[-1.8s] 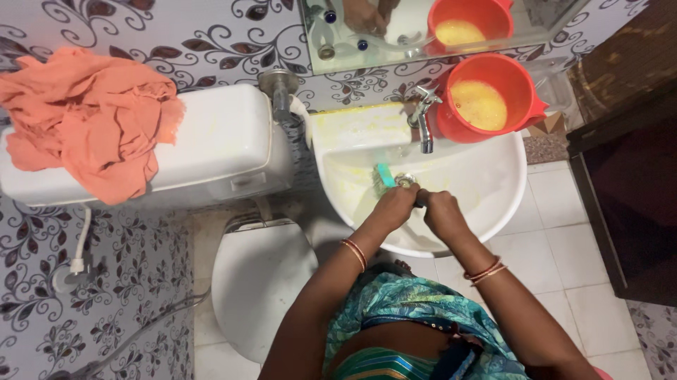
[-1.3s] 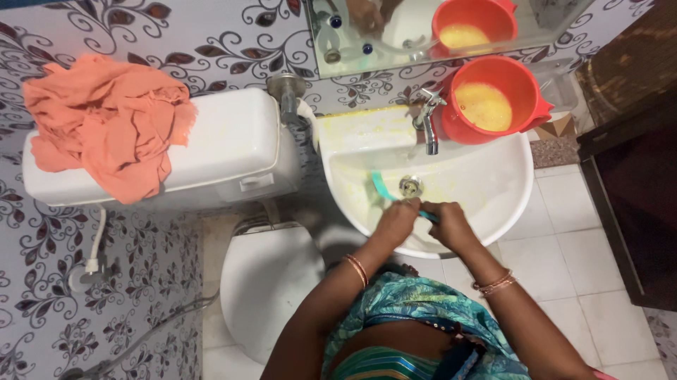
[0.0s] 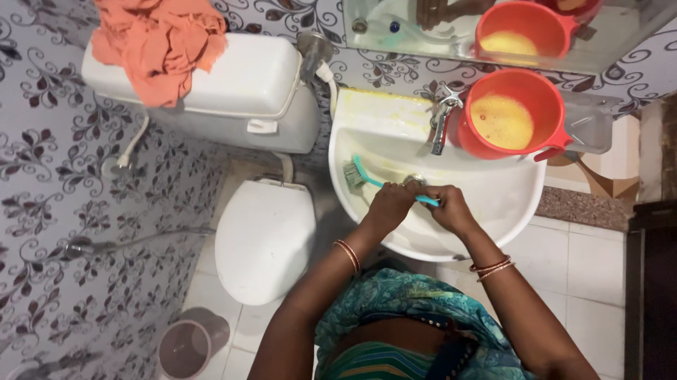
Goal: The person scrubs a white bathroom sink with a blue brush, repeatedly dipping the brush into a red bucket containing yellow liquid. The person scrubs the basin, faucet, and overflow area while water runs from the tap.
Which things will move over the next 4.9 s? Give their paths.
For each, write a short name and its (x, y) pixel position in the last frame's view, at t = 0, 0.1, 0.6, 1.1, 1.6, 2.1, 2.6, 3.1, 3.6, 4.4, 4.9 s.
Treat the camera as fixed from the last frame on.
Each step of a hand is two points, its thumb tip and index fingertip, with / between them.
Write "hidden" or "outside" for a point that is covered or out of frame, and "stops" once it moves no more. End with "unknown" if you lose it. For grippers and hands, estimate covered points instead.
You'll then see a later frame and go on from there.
turquoise scrub brush: (377, 184) (386, 202) (379, 192) (381, 199) (388, 208) (427, 236) (422, 222) (430, 222) (426, 197) (479, 222) (462, 222)
left hand: (410, 198)/(409, 194) (425, 203)/(429, 205) (414, 197)/(416, 193) (418, 202)/(417, 200) (430, 208)/(432, 206) (465, 240)/(458, 233) (416, 216)/(417, 204) (425, 218)/(425, 204) (427, 219)/(426, 211) (443, 233)/(456, 218) (440, 236)/(455, 221)
right hand: (425, 205)/(418, 194) (438, 212)/(441, 208) (430, 203)/(421, 192) (436, 210)/(424, 199) (442, 213)/(434, 206) (493, 237)/(467, 234) (428, 217)/(422, 209) (433, 216)/(431, 207) (435, 202)/(431, 201) (448, 233)/(443, 219) (447, 235)/(446, 229)

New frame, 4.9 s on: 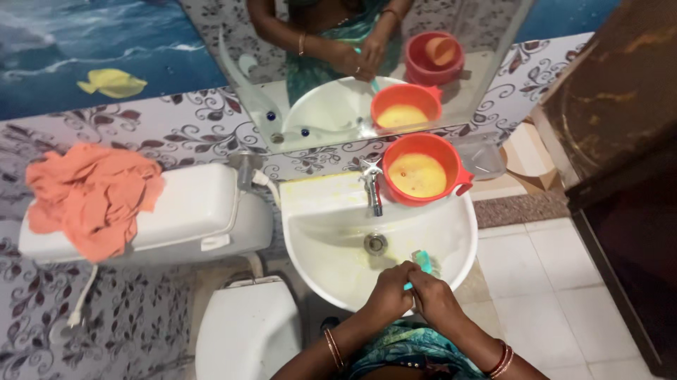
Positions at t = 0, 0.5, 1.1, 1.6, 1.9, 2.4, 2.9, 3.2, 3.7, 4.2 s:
turquoise scrub brush: (423, 267) (429, 266) (424, 273) (434, 266) (432, 234) (422, 238) (415, 254) (404, 237) (386, 245) (385, 264)
left hand: (410, 287)/(417, 269) (400, 285)/(413, 260) (408, 307)/(419, 275) (411, 300)/(418, 267) (413, 268)/(420, 239) (419, 265)/(425, 253) (423, 282)/(426, 271) (415, 254)/(417, 249) (413, 250)/(409, 246) (426, 269)/(417, 260)
right hand: (415, 284)/(413, 279) (410, 286)/(401, 272) (415, 306)/(404, 285) (416, 302)/(407, 284) (417, 269)/(407, 255) (428, 270)/(418, 247) (435, 288)/(424, 259) (421, 261)/(412, 247) (411, 256)/(405, 245) (414, 271)/(412, 246)

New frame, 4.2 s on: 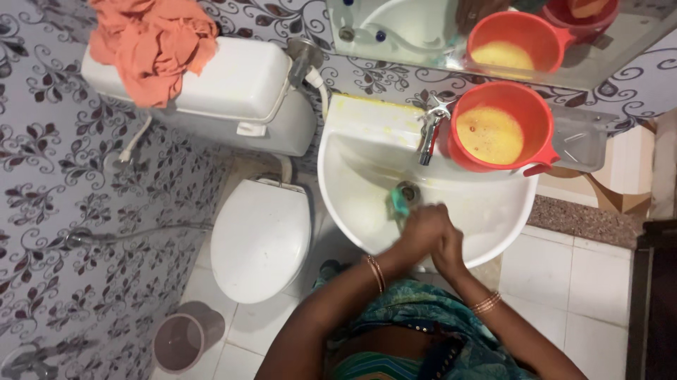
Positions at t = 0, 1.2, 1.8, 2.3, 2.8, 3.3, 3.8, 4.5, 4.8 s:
turquoise scrub brush: (404, 210) (385, 226) (370, 210) (372, 221) (370, 222) (367, 199) (367, 185) (372, 207) (412, 200)
left hand: (442, 232)/(437, 219) (432, 227)/(430, 222) (409, 223)/(408, 218) (406, 242)/(402, 235) (398, 244)/(399, 241) (395, 221)/(398, 222) (388, 210)/(389, 209) (403, 220)/(406, 217) (414, 210)/(420, 207)
right hand: (430, 228)/(440, 204) (449, 221)/(440, 216) (425, 233)/(419, 226) (414, 249)/(408, 236) (408, 254)/(403, 243) (403, 230)/(400, 227) (397, 217)/(390, 211) (412, 214)/(411, 213) (412, 200)/(420, 195)

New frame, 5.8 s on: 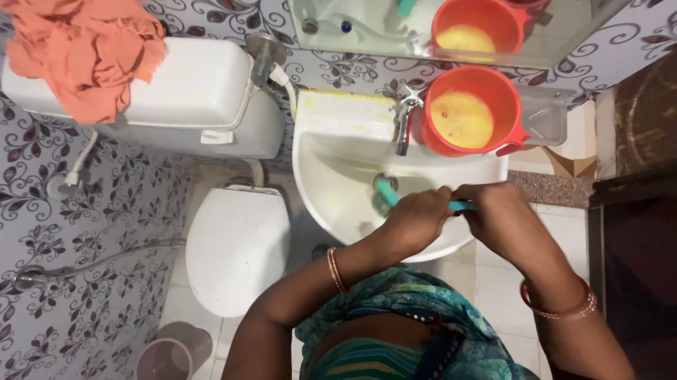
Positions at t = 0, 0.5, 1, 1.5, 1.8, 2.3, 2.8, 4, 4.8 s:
turquoise scrub brush: (397, 201) (507, 128) (554, 134) (455, 219) hidden hidden hidden (454, 187) (444, 178)
left hand: (452, 211)/(447, 202) (494, 125)/(507, 119) (534, 132)/(562, 114) (459, 225)/(456, 220) (466, 223)/(459, 221) (467, 229)/(463, 227) (472, 224)/(467, 219) (467, 211)/(478, 200) (458, 207)/(468, 196)
right hand: (466, 213)/(450, 195) (524, 132)/(516, 118) (579, 146)/(572, 133) (466, 224)/(455, 221) (467, 220)/(467, 222) (465, 215)/(465, 218) (460, 218)/(457, 223) (492, 230)/(481, 215) (473, 223)/(466, 212)

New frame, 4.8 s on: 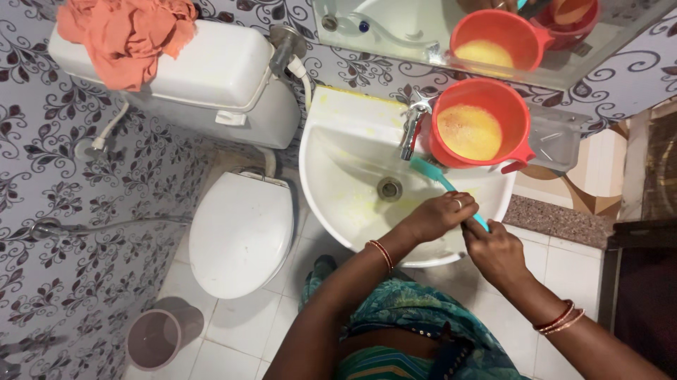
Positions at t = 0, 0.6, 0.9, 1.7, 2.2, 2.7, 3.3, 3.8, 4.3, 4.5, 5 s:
turquoise scrub brush: (449, 187) (397, 169) (365, 146) (329, 126) (328, 137) (331, 169) (337, 167) (343, 183) (343, 198) (334, 157) (330, 168)
left hand: (460, 217)/(470, 208) (417, 198)/(424, 186) (378, 172)/(383, 162) (343, 156)/(345, 143) (338, 168)/(345, 154) (351, 196)/(353, 193) (360, 195)/(361, 186) (368, 207)/(371, 196) (366, 226)/(371, 211) (361, 177)/(363, 171) (360, 192)/(360, 186)
right hand: (472, 235)/(467, 223) (427, 217)/(414, 203) (389, 194)/(367, 174) (354, 177)/(337, 165) (352, 194)/(334, 175) (360, 215)/(351, 199) (372, 210)/(367, 200) (391, 221)/(379, 208) (403, 237)/(377, 220) (385, 193)/(362, 176) (376, 206)/(357, 192)

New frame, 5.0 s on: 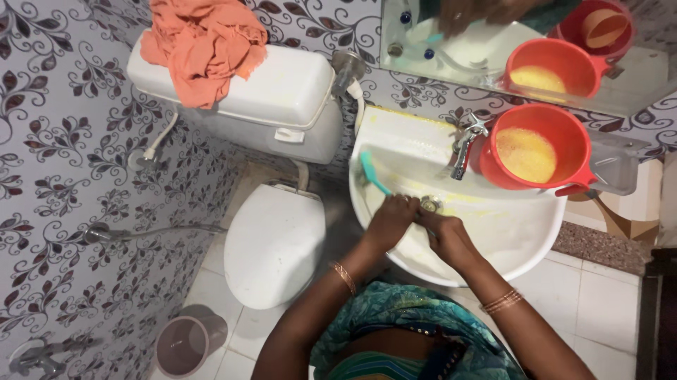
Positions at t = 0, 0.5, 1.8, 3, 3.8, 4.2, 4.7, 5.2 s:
turquoise scrub brush: (384, 191) (392, 216) (553, 234) (592, 282) (488, 236) (527, 261) (407, 226) (398, 236)
left hand: (413, 215)/(414, 210) (413, 240)/(417, 229) (551, 264)/(582, 253) (578, 328)/(618, 323) (513, 254)/(520, 245) (525, 271)/(528, 256) (439, 235)/(441, 228) (432, 247)/(434, 238)
right hand: (431, 231)/(413, 216) (432, 257)/(413, 237) (582, 285)/(578, 278) (602, 351)/(591, 335) (521, 262)/(505, 257) (547, 264)/(520, 260) (461, 243)/(449, 230) (456, 249)/(443, 236)

